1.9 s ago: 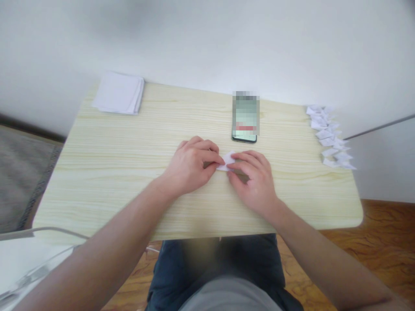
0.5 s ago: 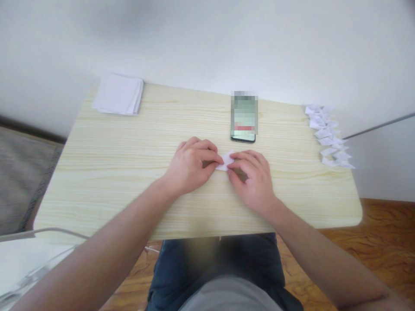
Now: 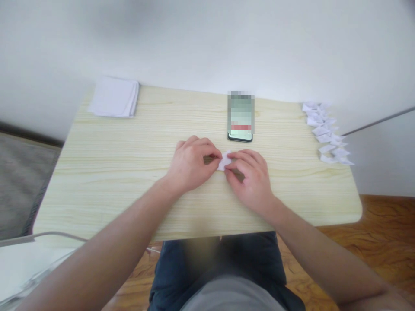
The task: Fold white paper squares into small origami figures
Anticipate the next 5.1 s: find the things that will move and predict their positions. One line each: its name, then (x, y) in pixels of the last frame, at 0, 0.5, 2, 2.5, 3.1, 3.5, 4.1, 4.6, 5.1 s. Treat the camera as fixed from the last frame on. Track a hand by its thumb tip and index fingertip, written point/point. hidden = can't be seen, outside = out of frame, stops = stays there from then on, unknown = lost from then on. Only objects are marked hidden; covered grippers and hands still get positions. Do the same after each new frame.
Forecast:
left hand: (216, 159)/(220, 160) (217, 159)/(219, 160) (219, 161)/(220, 160) (219, 167)/(222, 160) (217, 171)/(223, 157) (218, 169)/(221, 157) (217, 170)/(220, 169) (217, 169)/(219, 168) (220, 171)/(221, 171)
right hand: (230, 170)/(226, 171) (230, 170)/(226, 171) (228, 170)/(226, 169) (226, 170)/(227, 171) (232, 167)/(234, 160) (227, 165)/(233, 155) (231, 161)/(230, 152) (234, 158)/(233, 154) (234, 161)/(235, 159)

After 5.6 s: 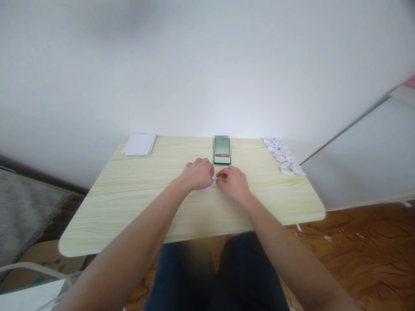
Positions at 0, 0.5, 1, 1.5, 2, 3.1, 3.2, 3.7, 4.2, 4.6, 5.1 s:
small folded white paper: (213, 181) (212, 182) (226, 128) (229, 110) (231, 108) (228, 110) (229, 111) (231, 109) (228, 113) (228, 110) (234, 107)
left hand: (213, 178)/(212, 178) (211, 178)/(210, 177) (225, 123)/(226, 119) (227, 117)/(226, 108) (227, 117)/(225, 113) (226, 110)/(220, 108) (224, 111)/(220, 108) (226, 107)/(225, 104) (221, 108)/(217, 122) (219, 109)/(218, 122) (226, 116)/(224, 126)
right hand: (220, 180)/(218, 177) (219, 177)/(218, 175) (232, 125)/(234, 123) (235, 106)/(238, 102) (236, 115)/(237, 104) (236, 112)/(241, 113) (235, 112)/(241, 112) (230, 113)/(234, 122) (234, 111)/(234, 125) (236, 108)/(237, 121) (231, 109)/(233, 111)

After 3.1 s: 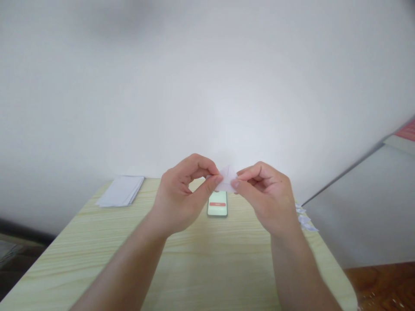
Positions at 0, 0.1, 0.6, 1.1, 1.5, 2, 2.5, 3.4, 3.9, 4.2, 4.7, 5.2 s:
small folded white paper: (226, 179) (227, 179) (230, 177) (226, 178) (226, 174) (233, 172) (224, 174) (223, 169) (223, 171) (223, 171) (223, 171) (227, 173)
left hand: (223, 181)/(217, 176) (221, 180)/(216, 176) (224, 178)/(222, 172) (218, 174)/(213, 188) (215, 175)/(213, 187) (223, 183)/(221, 192) (222, 181)/(222, 170) (220, 180)/(216, 174) (220, 179)/(211, 178) (219, 179)/(210, 178) (218, 177)/(210, 172) (218, 175)/(215, 173)
right hand: (235, 181)/(242, 183) (234, 180)/(241, 181) (229, 182)/(233, 191) (234, 179)/(233, 191) (235, 175)/(236, 186) (230, 176)/(232, 176) (231, 181)/(227, 182) (232, 181)/(233, 174) (232, 178)/(236, 179) (232, 178)/(238, 180) (233, 178)/(241, 182) (226, 180)/(228, 186)

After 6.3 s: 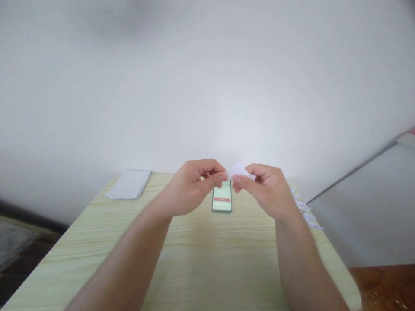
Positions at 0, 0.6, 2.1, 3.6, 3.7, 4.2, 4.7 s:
small folded white paper: (239, 172) (229, 168) (231, 177) (236, 173) (237, 174) (241, 179) (240, 182)
left hand: (229, 174)/(226, 185) (218, 168)/(214, 179) (231, 172)/(229, 175) (229, 169)/(229, 167) (231, 171)/(230, 170) (234, 179)/(238, 171) (236, 180)/(235, 175)
right hand: (235, 177)/(236, 185) (246, 169)/(243, 175) (232, 183)/(233, 182) (239, 175)/(239, 179) (237, 174)/(238, 176) (234, 175)/(232, 180) (231, 179)/(234, 176)

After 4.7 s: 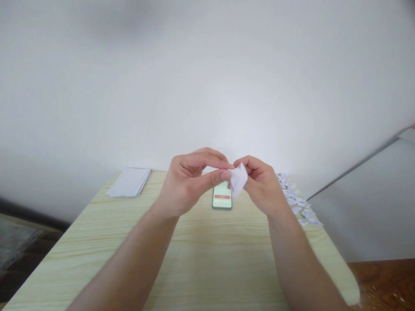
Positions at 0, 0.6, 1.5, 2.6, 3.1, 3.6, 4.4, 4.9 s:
small folded white paper: (238, 178) (238, 180) (229, 173) (234, 173) (235, 173) (238, 173) (227, 166) (227, 169)
left hand: (233, 176)/(232, 171) (237, 180)/(242, 169) (229, 167)/(230, 167) (231, 169)/(228, 181) (230, 168)/(228, 170) (227, 173)/(231, 167) (226, 167)/(222, 161) (227, 170)/(226, 165)
right hand: (229, 175)/(233, 172) (228, 176)/(230, 181) (241, 166)/(235, 170) (237, 168)/(232, 172) (237, 167)/(236, 158) (241, 166)/(235, 169) (239, 167)/(239, 165) (236, 168)/(234, 167)

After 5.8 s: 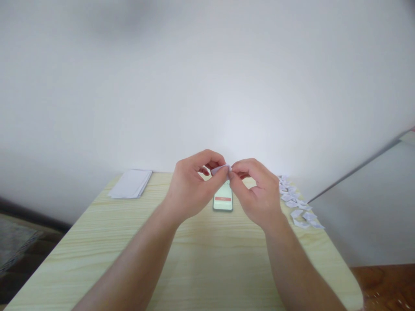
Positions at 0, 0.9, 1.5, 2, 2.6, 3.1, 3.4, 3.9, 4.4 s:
small folded white paper: (224, 171) (231, 174) (232, 172) (234, 172) (233, 173) (232, 174) (231, 176) (232, 174) (231, 172)
left hand: (227, 169)/(226, 169) (226, 172)/(226, 173) (227, 174)/(225, 174) (222, 173)/(227, 174) (226, 175)/(227, 177) (224, 178)/(227, 181) (225, 182)/(228, 186) (227, 179)/(233, 183) (223, 171)/(228, 172)
right hand: (234, 174)/(230, 177) (237, 175)/(242, 169) (235, 175)/(240, 168) (236, 178)/(236, 174) (236, 179)/(232, 174) (237, 178)/(235, 173) (235, 179)/(235, 180) (235, 176)/(236, 180) (238, 178)/(236, 175)

